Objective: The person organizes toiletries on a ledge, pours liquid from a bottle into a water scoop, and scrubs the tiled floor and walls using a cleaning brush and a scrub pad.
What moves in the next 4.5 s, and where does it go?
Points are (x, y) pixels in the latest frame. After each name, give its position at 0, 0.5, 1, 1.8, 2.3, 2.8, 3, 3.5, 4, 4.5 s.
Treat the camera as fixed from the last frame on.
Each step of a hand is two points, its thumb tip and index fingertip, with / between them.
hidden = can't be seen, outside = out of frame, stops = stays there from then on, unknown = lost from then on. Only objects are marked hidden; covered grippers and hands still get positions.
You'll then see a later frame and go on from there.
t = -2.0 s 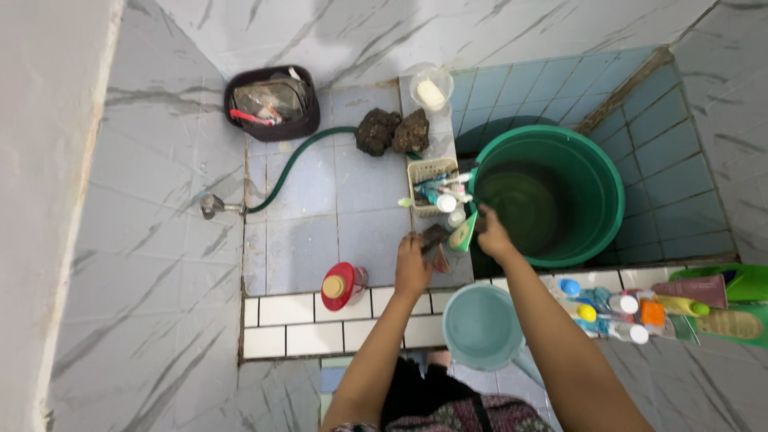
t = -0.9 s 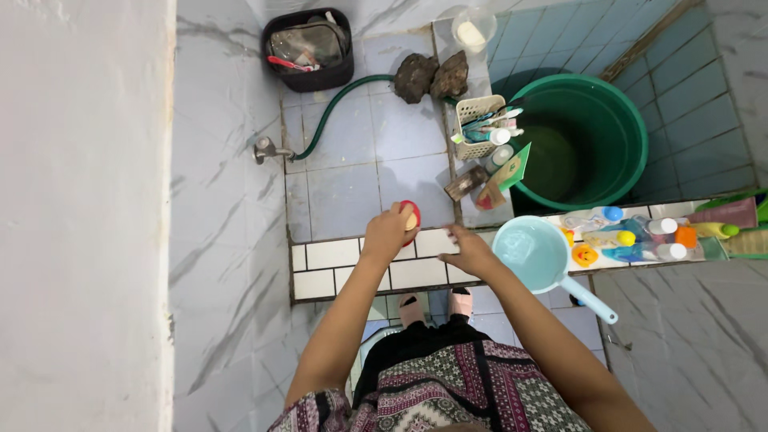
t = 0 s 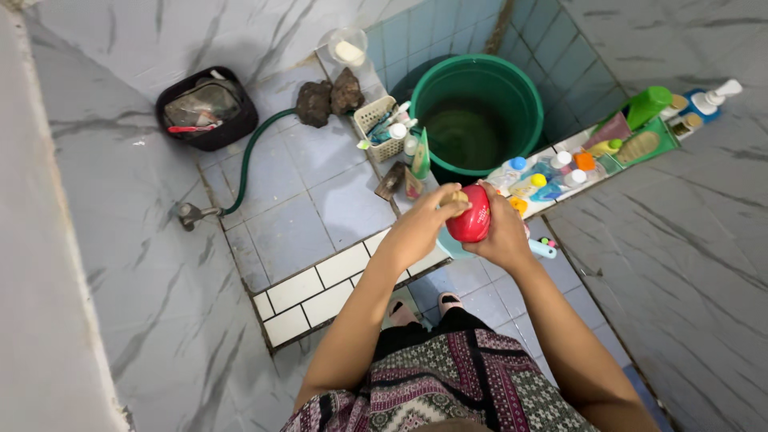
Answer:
red plastic bottle: (470, 216) (495, 231) (532, 235) (536, 232) (540, 232) (545, 232) (544, 226) (520, 226) (515, 212) (483, 221)
gold bottle cap: (457, 200) (458, 201) (427, 218) (426, 222) (433, 224) (433, 223) (432, 222) (414, 215) (440, 201) (454, 196)
left hand: (449, 226)/(468, 203) (468, 212)/(464, 193) (443, 219)/(429, 214) (440, 224)/(425, 224) (445, 225)/(432, 223) (446, 224)/(431, 224) (445, 224)/(430, 224) (425, 215)/(412, 212) (447, 205)/(433, 193) (456, 197)/(455, 185)
right hand: (462, 244)/(483, 182) (494, 262)/(509, 197) (512, 260)/(499, 199) (512, 256)/(497, 196) (516, 256)/(499, 196) (521, 256)/(503, 197) (519, 251)/(505, 189) (502, 253)/(493, 188) (488, 230)/(543, 175) (477, 251)/(495, 189)

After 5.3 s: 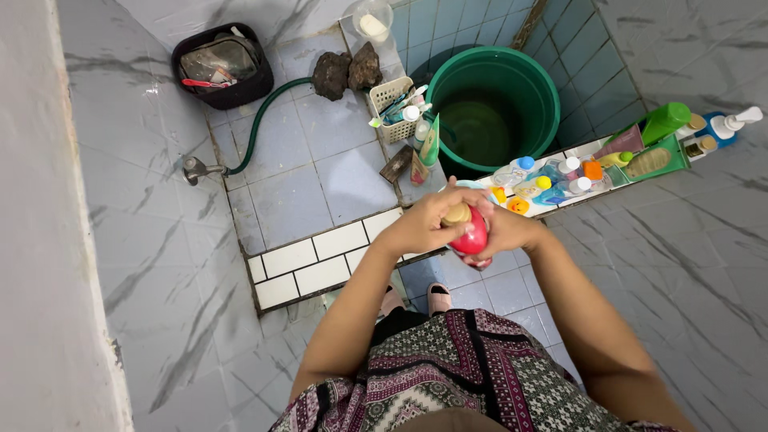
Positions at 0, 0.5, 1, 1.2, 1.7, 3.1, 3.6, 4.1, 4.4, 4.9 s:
red plastic bottle: (469, 232) (437, 202) (416, 228) (396, 226) (394, 233) (394, 229) (398, 226) (379, 220) (370, 218) (320, 246)
gold bottle cap: (456, 215) (419, 187) (405, 222) (389, 221) (390, 231) (394, 226) (397, 223) (367, 218) (352, 216) (298, 249)
light blue water scoop: (473, 192) (473, 192) (473, 192) (473, 192) (473, 192) (473, 192) (473, 192) (473, 192) (453, 200) (400, 228)
left hand: (466, 230)/(483, 205) (438, 200)/(411, 179) (414, 238)/(403, 208) (401, 234)/(386, 212) (399, 244)/(383, 225) (406, 246)/(384, 213) (408, 235)/(394, 212) (381, 221)/(360, 210) (371, 216)/(345, 208) (319, 246)/(290, 243)
right hand: (469, 263)/(451, 223) (432, 234)/(428, 163) (444, 240)/(425, 200) (448, 241)/(453, 237) (443, 239)/(432, 223) (447, 235)/(440, 223) (443, 225)/(446, 225) (459, 229)/(461, 213) (480, 230)/(496, 228) (437, 244)/(447, 252)

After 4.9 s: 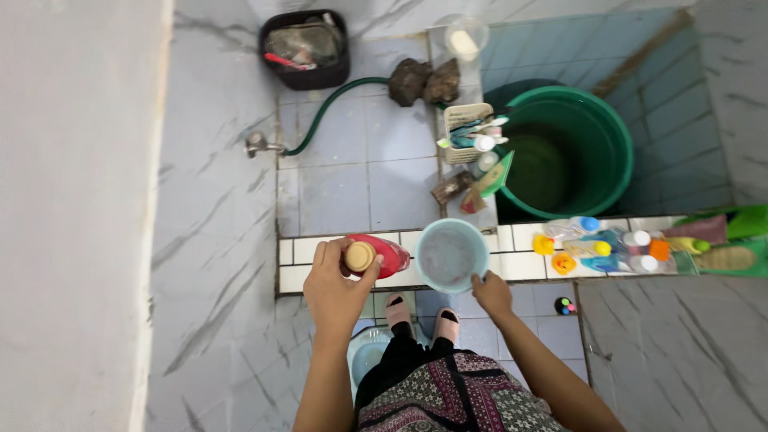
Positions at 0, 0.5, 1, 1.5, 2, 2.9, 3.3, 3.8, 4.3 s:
red plastic bottle: (378, 257) (280, 282) (270, 294) (258, 293) (255, 296) (517, 253) (520, 261) (525, 271) (525, 271)
gold bottle cap: (359, 256) (280, 284) (283, 292) (272, 291) (265, 295) (551, 235) (543, 251) (554, 255) (554, 255)
light blue water scoop: (452, 256) (409, 242) stops
left hand: (379, 258)/(351, 246) (338, 280)/(312, 272) (346, 292)/(325, 282) (338, 285)/(314, 275) (333, 285)/(309, 276) (441, 259)/(434, 231) (356, 256)/(347, 246) (362, 330)/(346, 320) (378, 310)/(369, 300)
right hand: (473, 275)/(481, 285) (416, 252)/(424, 226) (415, 188)/(408, 188) (406, 212)/(398, 207) (403, 220)/(398, 215) (527, 252)/(563, 233) (514, 258)/(546, 237) (408, 255)/(404, 248) (416, 237)/(415, 232)

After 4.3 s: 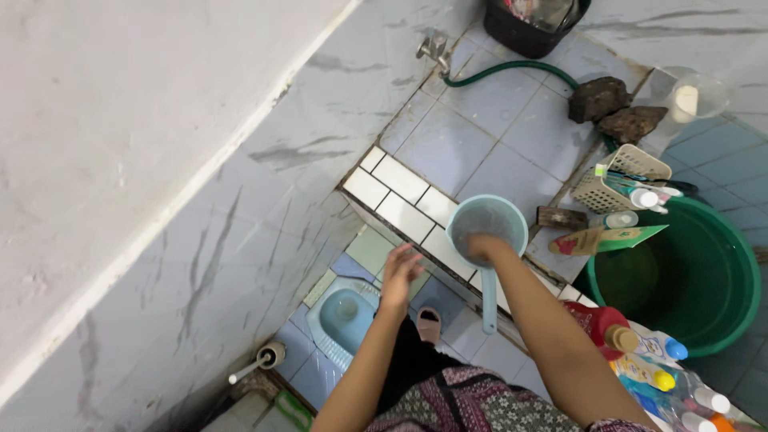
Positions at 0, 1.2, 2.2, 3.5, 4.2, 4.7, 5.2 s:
green scrub brush: (294, 410) (294, 410) (294, 410) hidden outside outside outside
white-handled toilet brush with black bristles: (250, 368) (250, 368) (250, 368) (250, 368) (250, 368) (240, 377) (306, 369)
left hand: (412, 259)/(409, 246) (399, 252)/(389, 233) outside outside outside outside outside
right hand: (476, 235)/(476, 231) (476, 220)/(479, 215) (380, 404)/(367, 371) outside outside (238, 372)/(230, 370) (324, 367)/(328, 373)

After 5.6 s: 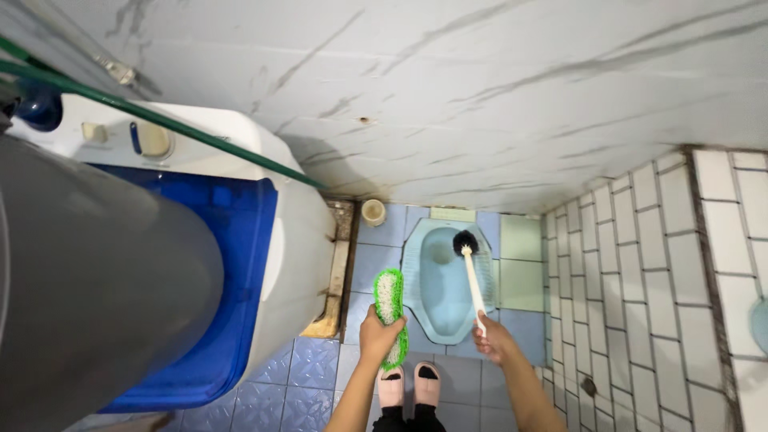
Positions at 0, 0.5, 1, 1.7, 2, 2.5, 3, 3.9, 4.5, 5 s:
green scrub brush: (389, 312) (451, 326) (518, 331) (750, 252) outside (752, 188) (743, 171) outside (765, 182) (765, 182)
white-handled toilet brush with black bristles: (473, 282) (538, 314) (660, 342) outside outside outside outside outside outside outside
left hand: (404, 318)/(385, 308) (461, 332)/(437, 313) (523, 334)/(498, 311) (738, 265)/(700, 240) (762, 228)/(719, 203) (744, 210)/(708, 182) (727, 195)/(708, 166) (751, 201)/(750, 172) (723, 163)/(734, 141) (736, 159)/(747, 141)
right hand: (474, 308)/(469, 319) (533, 320)/(525, 341) (599, 379)/(595, 357) outside outside outside outside outside outside (766, 181)/outside

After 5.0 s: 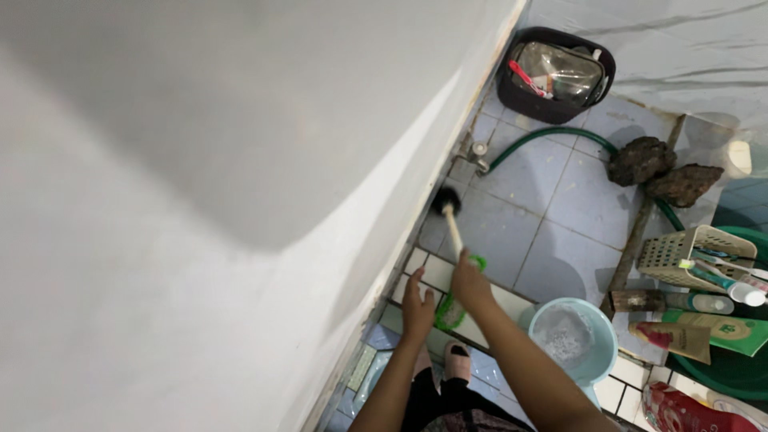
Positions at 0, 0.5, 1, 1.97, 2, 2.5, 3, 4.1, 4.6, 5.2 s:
white-handled toilet brush with black bristles: (456, 238) (453, 239) (468, 216) (445, 262) (449, 253) (437, 273) (479, 198) (476, 173) (525, 242) (564, 234)
left hand: (429, 290)/(421, 269) (426, 291)/(421, 269) (418, 299)/(412, 279) (424, 298)/(419, 276) (424, 298)/(419, 276) (424, 296)/(421, 275) (427, 297)/(424, 275) (428, 272)/(425, 253) (439, 283)/(437, 262) (429, 292)/(426, 272)
right hand: (461, 272)/(470, 248) (461, 270)/(472, 246) (471, 249)/(480, 229) (454, 295)/(463, 271) (455, 287)/(465, 263) (438, 289)/(445, 282) (459, 233)/(470, 228) (465, 198)/(472, 196) (524, 261)/(535, 268) (552, 248)/(563, 258)

